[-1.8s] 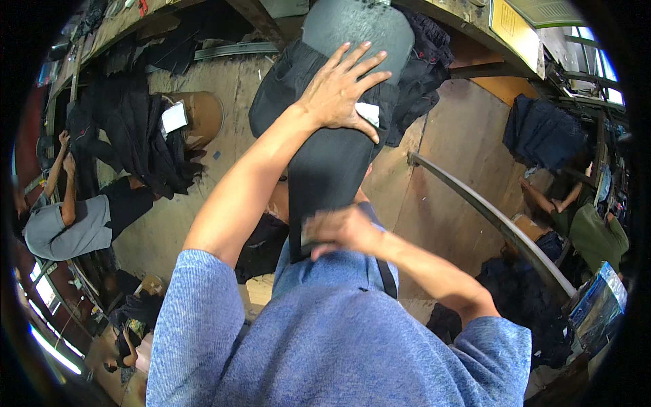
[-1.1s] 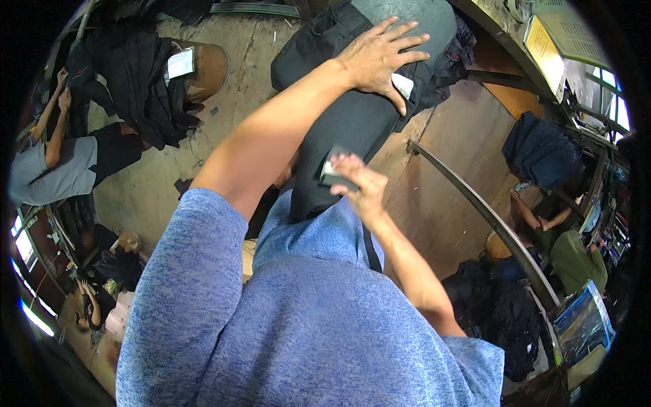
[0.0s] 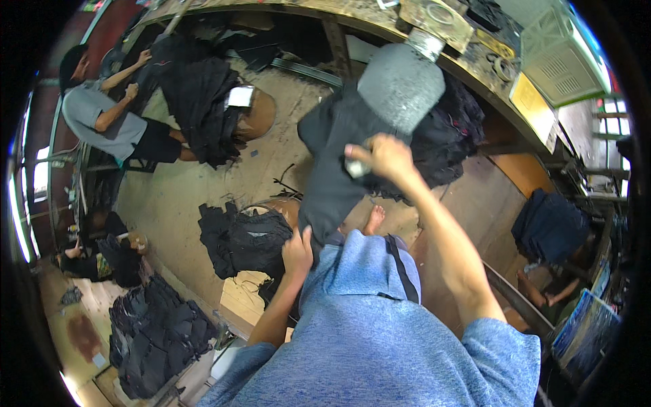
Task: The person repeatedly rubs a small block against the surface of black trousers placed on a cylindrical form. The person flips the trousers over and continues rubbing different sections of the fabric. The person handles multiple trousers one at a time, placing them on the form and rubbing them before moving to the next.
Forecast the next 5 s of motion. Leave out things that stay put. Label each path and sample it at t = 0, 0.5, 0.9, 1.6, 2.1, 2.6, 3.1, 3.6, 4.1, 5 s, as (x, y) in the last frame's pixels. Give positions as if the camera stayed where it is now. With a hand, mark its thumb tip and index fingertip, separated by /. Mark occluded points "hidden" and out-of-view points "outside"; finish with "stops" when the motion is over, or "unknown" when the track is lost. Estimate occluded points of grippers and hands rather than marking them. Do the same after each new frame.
small sanding block: (357, 166) (366, 239) (444, 161) (315, 250) (298, 258) (395, 190) (390, 191) (408, 141) (348, 122) (353, 131)
black trousers: (334, 168) (334, 253) (413, 181) (443, 141) (443, 141) (443, 141) (443, 141) hidden hidden hidden
black trousers: (256, 236) (256, 236) (256, 236) (264, 242) (265, 233) (346, 187) (347, 189) (359, 150) (374, 112) (381, 114)
left hand: (310, 233)/(299, 228) (322, 237)/(317, 247) (319, 208)/(315, 204) (251, 247)/(254, 242) (263, 228)/(262, 205) (323, 160)/(313, 155) (339, 208)/(336, 178) (369, 146)/(356, 120) (404, 101)/(385, 73) (406, 99)/(386, 72)
right hand: (344, 155)/(369, 158) (357, 239)/(373, 228) (449, 145)/(447, 147) (303, 253)/(319, 248) (289, 267)/(304, 257) (380, 183)/(403, 180) (380, 185)/(393, 176) (399, 128)/(416, 126) (349, 143)/(354, 126) (352, 155)/(353, 133)

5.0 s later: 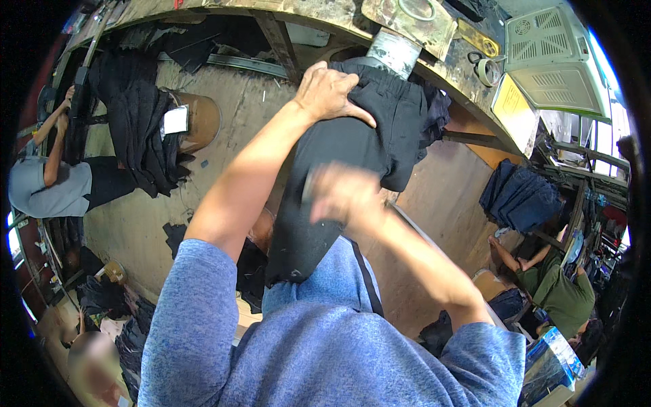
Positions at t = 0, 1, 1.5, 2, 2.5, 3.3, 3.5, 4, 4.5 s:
small sanding block: (310, 187) (324, 148) (324, 161) (351, 263) (355, 236) (292, 228) (331, 157) (314, 126) (317, 125)
black trousers: (341, 158) (322, 186) (315, 199) (302, 237) (334, 169) (335, 164) (325, 175) stops
left hand: (370, 126)/(343, 90) (376, 122)/(347, 85) (283, 166)/(251, 154) (261, 307)/(254, 300) (383, 141)/(407, 127) (399, 137)/(418, 117) (400, 139)/(420, 118) stops
right hand: (313, 217)/(310, 192) (318, 163)/(323, 151) (319, 155)/(331, 152) (338, 265)/(345, 252) (355, 259)/(363, 241) (282, 248)/(289, 223) (320, 177)/(333, 162) (309, 144)/(324, 128) (292, 167)/(308, 147)

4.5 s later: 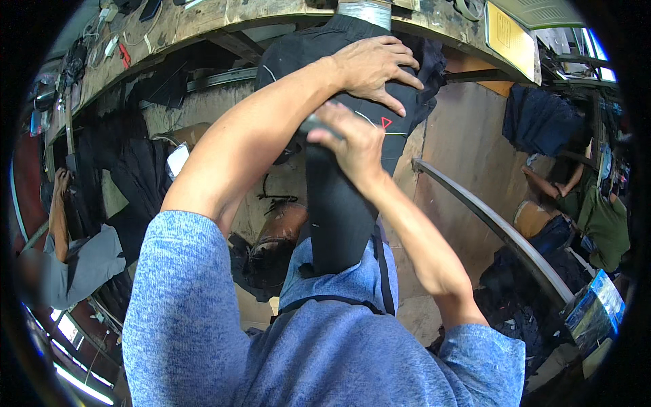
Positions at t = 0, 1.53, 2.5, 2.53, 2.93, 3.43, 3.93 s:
small sanding block: (313, 125) (347, 161) (354, 218) (340, 226) (325, 235) (355, 253) (364, 207)
black trousers: (339, 173) (331, 173) (347, 169) (349, 162) (347, 146) (353, 152) (356, 146)
left hand: (400, 111)/(420, 83) (316, 270)/(310, 267) (385, 131)/(391, 106) (385, 119)/(391, 94) (384, 90)/(395, 70) (382, 81)/(394, 63) (379, 78)/(390, 62)
right hand: (305, 175)/(312, 150) (330, 153)/(357, 132) (382, 196)/(384, 172) (362, 214)/(362, 190) (331, 252)/(323, 230) (359, 253)/(345, 232) (372, 226)/(363, 201)

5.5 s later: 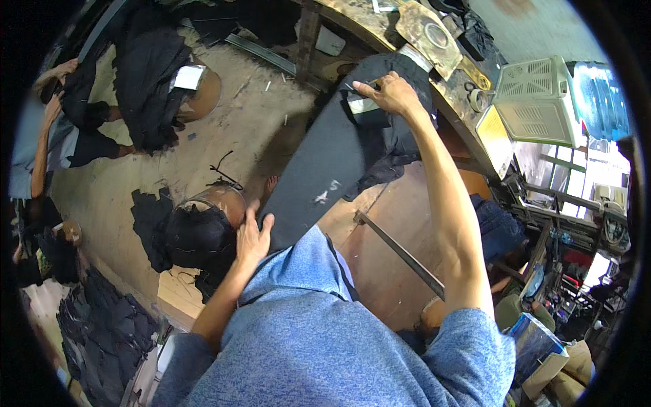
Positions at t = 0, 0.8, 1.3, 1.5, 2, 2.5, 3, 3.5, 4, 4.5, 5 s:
small sanding block: (364, 108) (299, 178) (378, 110) (386, 131) (444, 131) (285, 189) (286, 205) (304, 199) (293, 220) (289, 201) (291, 185)
black trousers: (331, 153) (316, 187) (339, 133) (350, 140) (358, 137) (368, 111) (374, 113) (382, 119) (373, 124) (365, 113) (355, 131)
left hand: (270, 213)/(252, 200) (292, 242)/(297, 208) (348, 195)/(355, 162) (314, 202)/(319, 174) (392, 127)/(397, 96) (398, 129)/(396, 99) (395, 124)/(408, 94) (398, 122)/(415, 91) stops
right hand: (354, 89)/(377, 93) (297, 156)/(309, 160) (380, 86)/(382, 106) (374, 94)/(368, 113) (450, 125)/(437, 126) (284, 210)/(291, 180) (287, 227)/(292, 201) (304, 220)/(307, 196) (295, 237)/(298, 214) (286, 223)/(292, 201) (285, 202)/(292, 187)

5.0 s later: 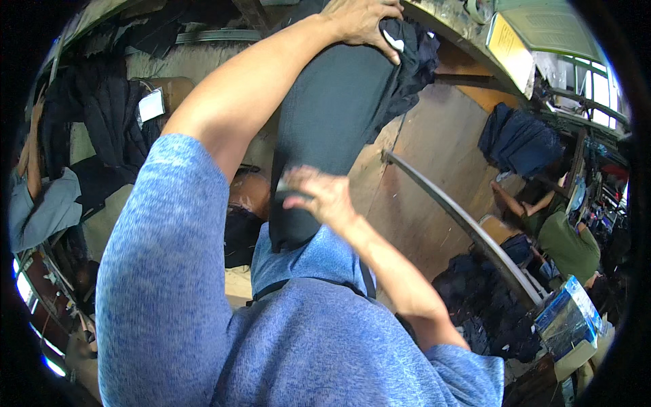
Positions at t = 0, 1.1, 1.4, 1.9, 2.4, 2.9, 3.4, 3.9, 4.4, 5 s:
small sanding block: (288, 184) (341, 54) (301, 238) (336, 163) (413, 176) (291, 259) (260, 258) (384, 160) (357, 153) (293, 184)
black trousers: (328, 112) (317, 139) (290, 237) (323, 224) (230, 181) (230, 181) hidden hidden hidden hidden
black trousers: hidden (244, 276) (244, 276) (244, 276) (227, 253) (228, 248) (232, 270) (346, 256) (361, 153) (308, 104)
left hand: (391, 64)/(396, 19) (275, 215)/(253, 215) (288, 282)/(284, 282) (292, 245)/(283, 235) (236, 250)/(231, 241) (234, 259)/(232, 254) (229, 277)/(221, 264) (277, 118)/(294, 81) (365, 89)/(381, 50) (381, 67)/(393, 34)
right hand: (288, 205)/(290, 185) (322, 37)/(350, 25) (289, 233)/(305, 209) (327, 165)/(330, 154) (414, 159)/(419, 171) (281, 253)/(293, 250) (265, 283)/(269, 268) (369, 163)/(381, 137) (365, 161)/(363, 148) (296, 197)/(290, 172)

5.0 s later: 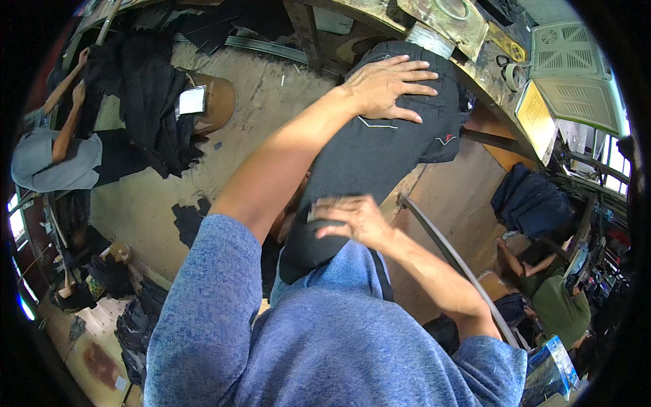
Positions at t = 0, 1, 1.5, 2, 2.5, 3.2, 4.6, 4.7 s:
small sanding block: (319, 215) (369, 164) (390, 157) (343, 194) (365, 122) (374, 220) (435, 119) (456, 119)
black trousers: (361, 158) (361, 171) (370, 166) (362, 167) (358, 225) (335, 270) (378, 210) (374, 214)
left hand: (418, 123)/(435, 93) (417, 108)/(432, 89) (416, 98)/(432, 88) (419, 97)/(434, 86) (293, 226)/(275, 213) (297, 264)/(293, 239) (374, 163)/(386, 132) (394, 140)/(407, 106)
right hand: (320, 226)/(318, 203) (363, 197)/(368, 170) (385, 173)/(391, 152) (337, 210)/(340, 186) (341, 116)/(367, 95) (366, 219)/(384, 208) (447, 86)/(432, 99) (481, 103)/(458, 105)

